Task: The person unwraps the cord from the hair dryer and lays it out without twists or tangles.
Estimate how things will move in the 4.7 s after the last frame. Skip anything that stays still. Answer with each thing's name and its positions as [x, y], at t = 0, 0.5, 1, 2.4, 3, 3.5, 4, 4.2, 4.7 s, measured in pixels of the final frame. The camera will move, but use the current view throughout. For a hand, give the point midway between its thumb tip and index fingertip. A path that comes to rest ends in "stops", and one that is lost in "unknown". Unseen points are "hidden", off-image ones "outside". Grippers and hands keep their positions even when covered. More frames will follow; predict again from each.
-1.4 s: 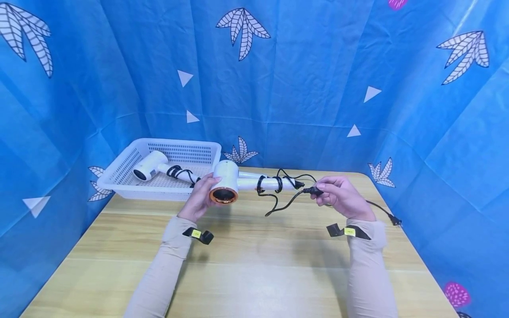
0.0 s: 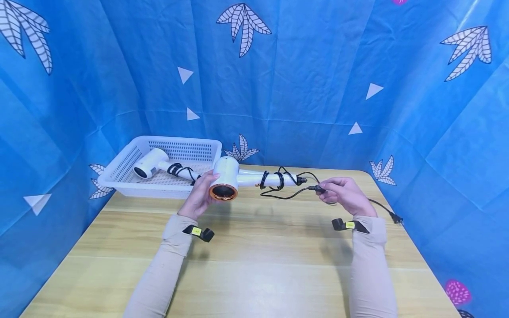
black power cord with plug: [275, 191] [281, 183] [283, 183] [285, 178] [289, 185] [286, 190] [285, 196] stops
right hand: [317, 186] [320, 175] [323, 170] [337, 157] [337, 161] [326, 169] [320, 175] [318, 176] [316, 179]

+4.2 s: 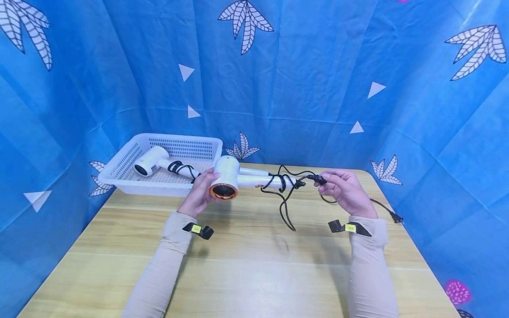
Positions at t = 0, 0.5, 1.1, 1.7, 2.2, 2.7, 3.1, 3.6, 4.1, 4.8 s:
black power cord with plug: [285, 198] [285, 198] [285, 198] [287, 195] [288, 188] [289, 178] [293, 171] [294, 164] [293, 163] [300, 165]
right hand: [319, 176] [317, 179] [318, 180] [321, 180] [323, 176] [327, 168] [332, 164] [336, 162] [341, 163] [349, 170]

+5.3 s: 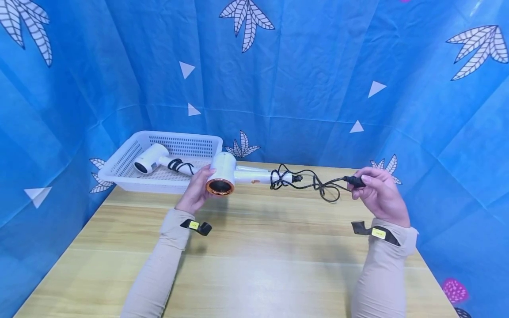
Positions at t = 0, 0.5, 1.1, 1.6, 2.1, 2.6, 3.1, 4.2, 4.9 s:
black power cord with plug: [310, 185] [312, 197] [308, 199] [306, 199] [306, 196] [306, 180] [299, 166] [296, 181] [291, 200]
right hand: [355, 177] [350, 180] [339, 180] [335, 179] [333, 176] [332, 169] [337, 162] [349, 168] [349, 183]

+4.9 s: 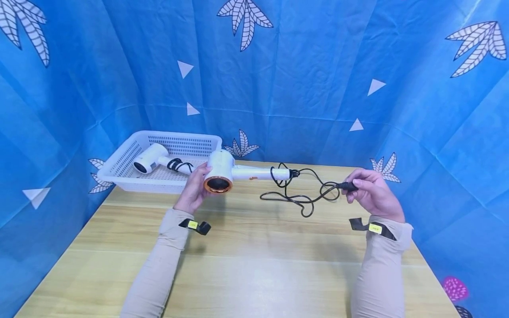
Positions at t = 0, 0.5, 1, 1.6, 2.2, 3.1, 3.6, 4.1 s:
black power cord with plug: [290, 199] [300, 214] [305, 203] [312, 186] [313, 174] [318, 178] [318, 214] [314, 211]
right hand: [349, 181] [344, 185] [347, 176] [355, 165] [369, 157] [386, 165] [364, 180] [339, 175]

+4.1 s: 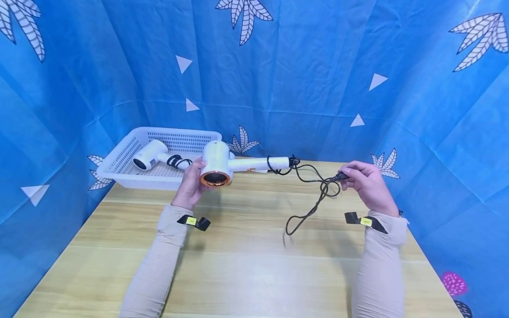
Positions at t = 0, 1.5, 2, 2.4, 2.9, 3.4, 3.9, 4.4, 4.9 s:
white hair dryer with orange ring: [224, 164] [235, 173] [232, 172] [227, 168] [225, 166] [225, 165] [230, 168] [234, 174] [226, 169]
black power cord with plug: [314, 207] [292, 211] [299, 203] [300, 205] [300, 209] [296, 210] [291, 202] [303, 173] [309, 168]
left hand: [203, 160] [215, 164] [213, 164] [208, 163] [205, 161] [206, 159] [212, 161] [215, 164] [206, 162]
right hand: [339, 170] [302, 175] [315, 170] [316, 173] [309, 185] [305, 189] [307, 184] [319, 163] [333, 156]

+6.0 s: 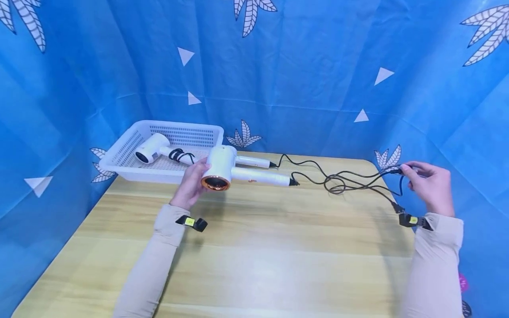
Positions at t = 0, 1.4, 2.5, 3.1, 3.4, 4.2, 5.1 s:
white hair dryer with orange ring: [226, 170] [225, 189] stops
black power cord with plug: [348, 179] hidden [389, 201] [393, 204] [390, 201] [373, 201] [401, 228]
left hand: [206, 163] [210, 183] [216, 182] [214, 183] [229, 180] [345, 198] [352, 202]

